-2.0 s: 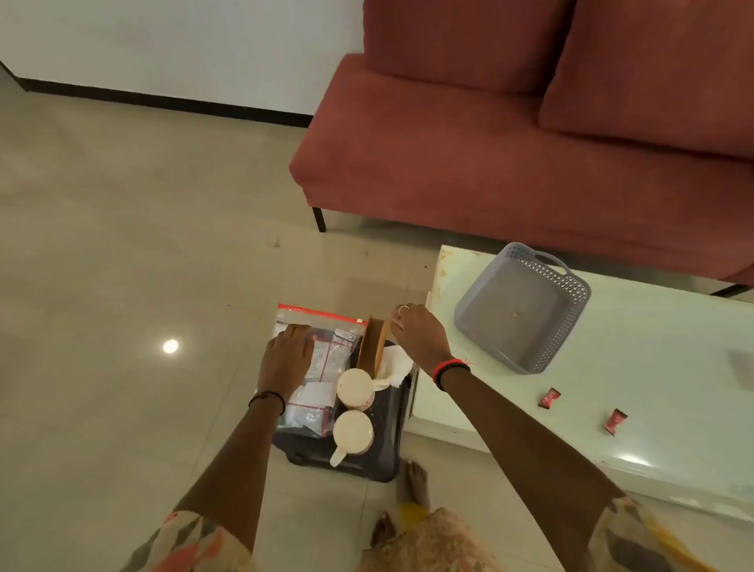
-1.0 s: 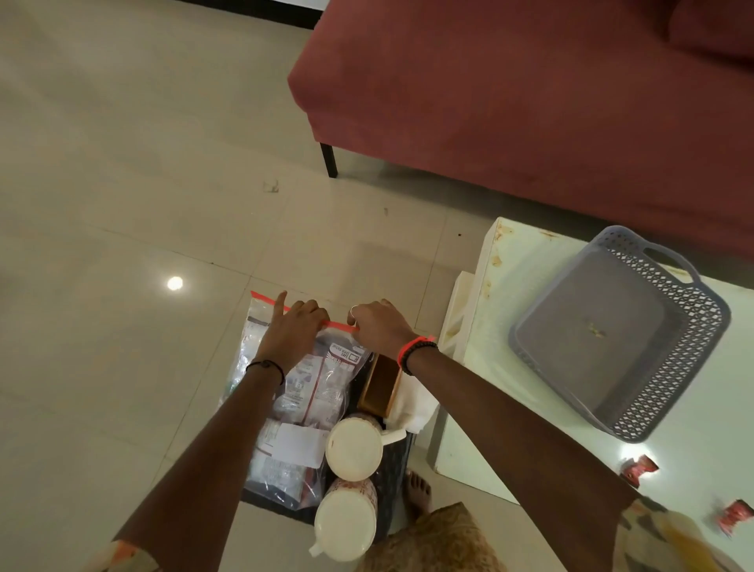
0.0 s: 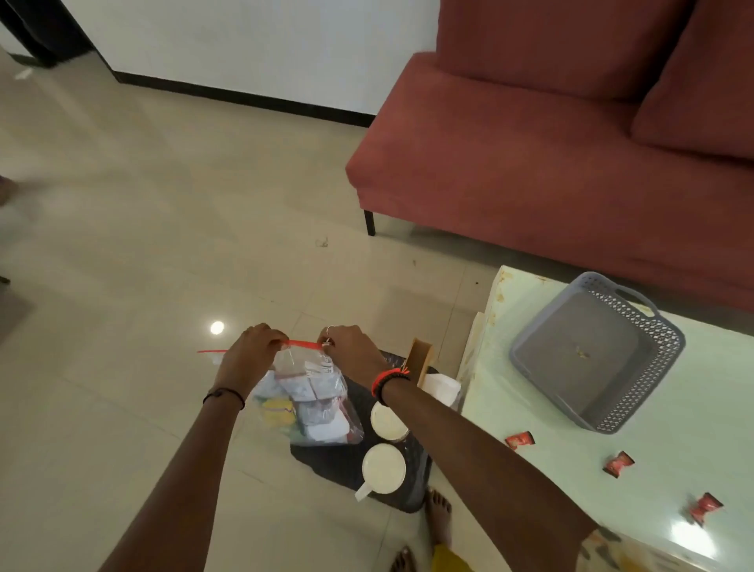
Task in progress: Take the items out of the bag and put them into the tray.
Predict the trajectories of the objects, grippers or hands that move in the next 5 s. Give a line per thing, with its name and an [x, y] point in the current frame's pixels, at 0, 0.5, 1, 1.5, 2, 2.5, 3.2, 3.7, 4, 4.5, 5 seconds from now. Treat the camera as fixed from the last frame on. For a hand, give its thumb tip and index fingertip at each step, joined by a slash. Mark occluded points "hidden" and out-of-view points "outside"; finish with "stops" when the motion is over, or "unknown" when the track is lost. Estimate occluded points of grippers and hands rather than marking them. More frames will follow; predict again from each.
clear zip bag with red seal: [304, 389] [331, 334] [513, 351] [729, 370] outside outside outside outside outside outside outside
yellow and green snack packet: [278, 413] [308, 348] [479, 393] [677, 395] [725, 408] [725, 395] outside outside outside outside outside
left hand: [277, 340]/[285, 341] [307, 288]/[319, 290] [514, 278]/[515, 279] [708, 300]/[704, 305] outside outside/[753, 305] outside outside [746, 314]/[735, 310] [682, 320]/[672, 313] outside
right hand: [329, 344]/[321, 346] [380, 311]/[368, 307] [591, 309]/[591, 298] outside outside outside outside outside outside outside outside

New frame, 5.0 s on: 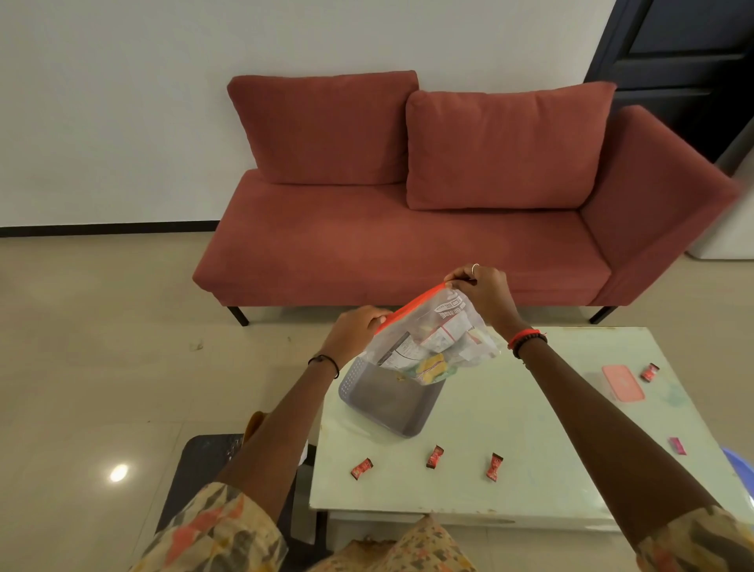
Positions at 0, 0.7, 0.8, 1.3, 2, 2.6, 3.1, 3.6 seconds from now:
clear zip bag with red seal: [431, 336] [412, 357] [407, 362] [397, 357] [397, 356] [375, 340] [338, 311] [324, 303]
white snack packet with black trim: hidden hidden hidden hidden hidden [368, 345] [382, 255] [415, 313]
yellow and green snack packet: [432, 368] [409, 394] [405, 400] hidden hidden hidden hidden hidden
left hand: [380, 316]/[390, 314] [400, 316]/[383, 329] [400, 319]/[386, 331] [373, 315]/[368, 338] [378, 321]/[374, 339] [361, 303]/[351, 326] [320, 277]/[312, 295] [307, 277]/[303, 293]
right hand: [453, 284]/[450, 282] [468, 300]/[461, 298] [464, 303]/[456, 300] [436, 356]/[432, 357] [389, 369]/[385, 363] [384, 344]/[380, 337] [396, 268]/[402, 259] [419, 323]/[427, 319]

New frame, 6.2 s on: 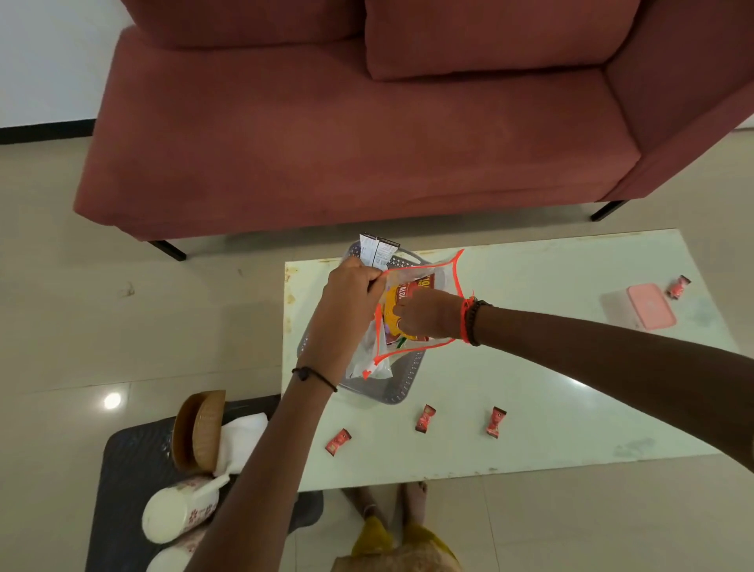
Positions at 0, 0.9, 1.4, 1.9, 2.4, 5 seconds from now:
clear zip bag with red seal: [409, 316] [338, 283] [287, 256] [262, 251] [261, 261] [377, 325]
white snack packet with red trim: [406, 307] [355, 255] [421, 225] [417, 276] [414, 270] [428, 262]
white snack packet with red trim: hidden [321, 269] [298, 263] [277, 255] [278, 265] [367, 338]
yellow and green snack packet: hidden hidden [311, 302] [282, 293] [280, 300] hidden
left hand: [383, 270]/[379, 266] [315, 238]/[310, 262] [256, 218]/[255, 245] [225, 220]/[227, 233] [228, 233]/[228, 236] [348, 282]/[348, 285]
right hand: [409, 312]/[405, 314] [368, 207]/[359, 208] [430, 195]/[422, 193] [418, 257]/[413, 259] [416, 249]/[415, 244] [367, 321]/[363, 321]

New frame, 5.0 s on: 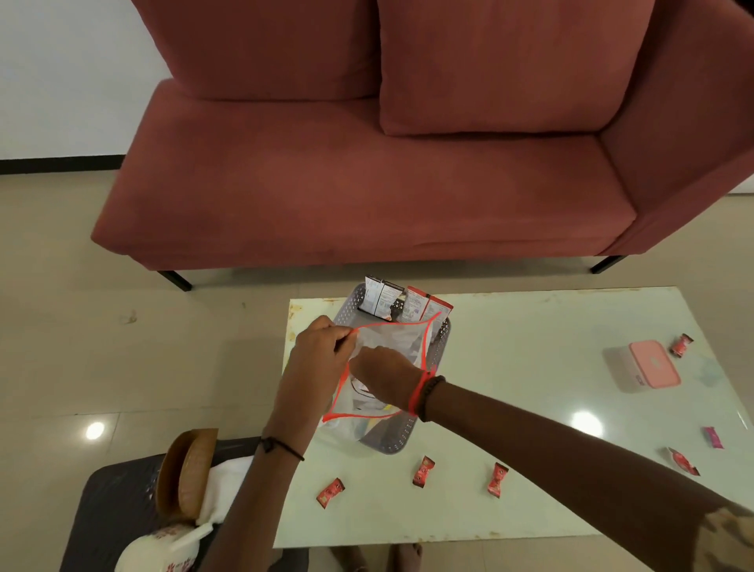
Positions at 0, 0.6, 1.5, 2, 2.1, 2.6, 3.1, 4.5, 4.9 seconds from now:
clear zip bag with red seal: [379, 372] [305, 341] [224, 288] [239, 305] [239, 307] [225, 314] [237, 322] [377, 414] [326, 383]
white snack packet with red trim: [368, 383] [311, 329] [382, 317] [371, 315] stops
yellow and green snack packet: hidden hidden [228, 315] [249, 330] [248, 330] [228, 332] [239, 333] [353, 425] [319, 405]
left hand: [353, 326]/[353, 329] [279, 294]/[277, 302] [191, 264]/[194, 276] [208, 284]/[210, 288] [208, 285]/[209, 289] [193, 294]/[196, 295] [206, 306]/[208, 306] [345, 373]/[345, 358] [304, 332]/[306, 328]
right hand: [368, 366]/[365, 365] [350, 301]/[331, 295] [403, 315]/[396, 313] [387, 318]/[388, 314] [387, 319]/[389, 314] [385, 322]/[388, 319] [380, 301]/[380, 299] [373, 451]/[372, 440] [340, 367]/[339, 368]

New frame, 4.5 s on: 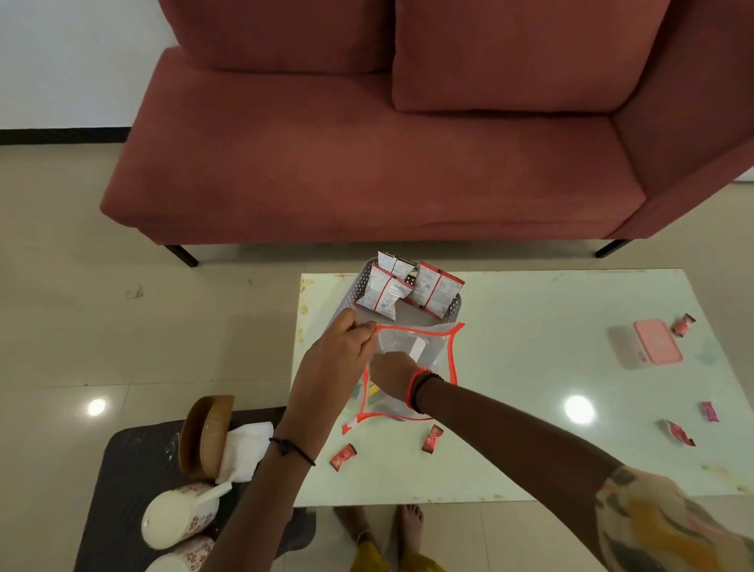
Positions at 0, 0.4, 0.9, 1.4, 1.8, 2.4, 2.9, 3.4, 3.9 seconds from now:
clear zip bag with red seal: [403, 373] [353, 343] [302, 315] [292, 285] [305, 275] [305, 277] [313, 284] [350, 295] [409, 335]
yellow and green snack packet: [375, 387] [344, 365] [323, 280] [443, 282] [432, 316] [422, 302] stops
left hand: [373, 332]/[371, 320] [333, 294]/[333, 291] [271, 266]/[274, 267] [253, 250]/[253, 249] [265, 244]/[263, 246] [274, 250]/[273, 248] [281, 256]/[279, 253] [321, 261]/[330, 268] [359, 330]/[355, 328]
right hand: [391, 413]/[391, 403] [363, 331]/[360, 333] [361, 253]/[352, 250] [468, 281]/[464, 280] [451, 307]/[450, 306] [445, 300]/[440, 297] [444, 293]/[445, 283] [358, 319]/[385, 274] [431, 333]/[424, 310]

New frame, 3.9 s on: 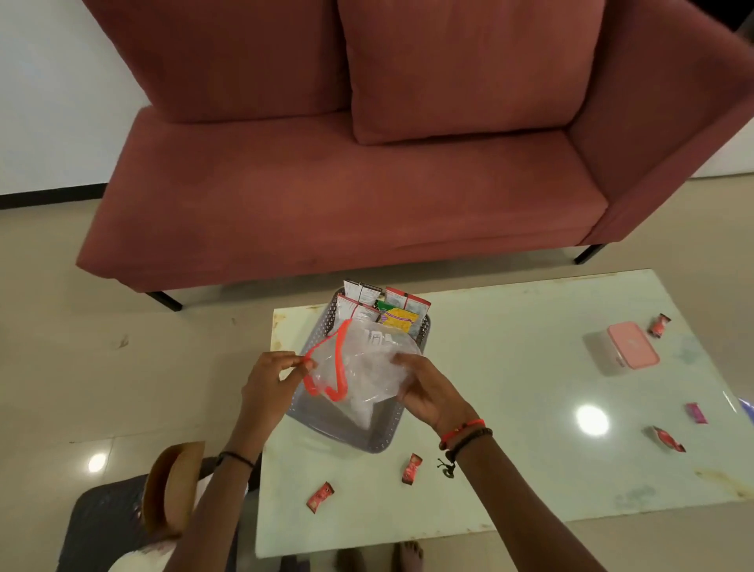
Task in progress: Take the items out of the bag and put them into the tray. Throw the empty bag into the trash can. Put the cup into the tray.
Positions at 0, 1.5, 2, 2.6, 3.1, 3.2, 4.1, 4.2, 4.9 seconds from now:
clear zip bag with red seal: [363, 366] [706, 508] outside outside [740, 435] [725, 437] outside stops
left hand: [310, 365]/[309, 363] [497, 495]/[467, 476] [740, 411]/[697, 396] outside outside outside outside outside [638, 485]/[594, 458]
right hand: [381, 361]/[377, 338] [746, 523]/[731, 512] outside outside [718, 441]/[722, 435] [713, 445]/[707, 438] outside outside [709, 458]/[674, 431]

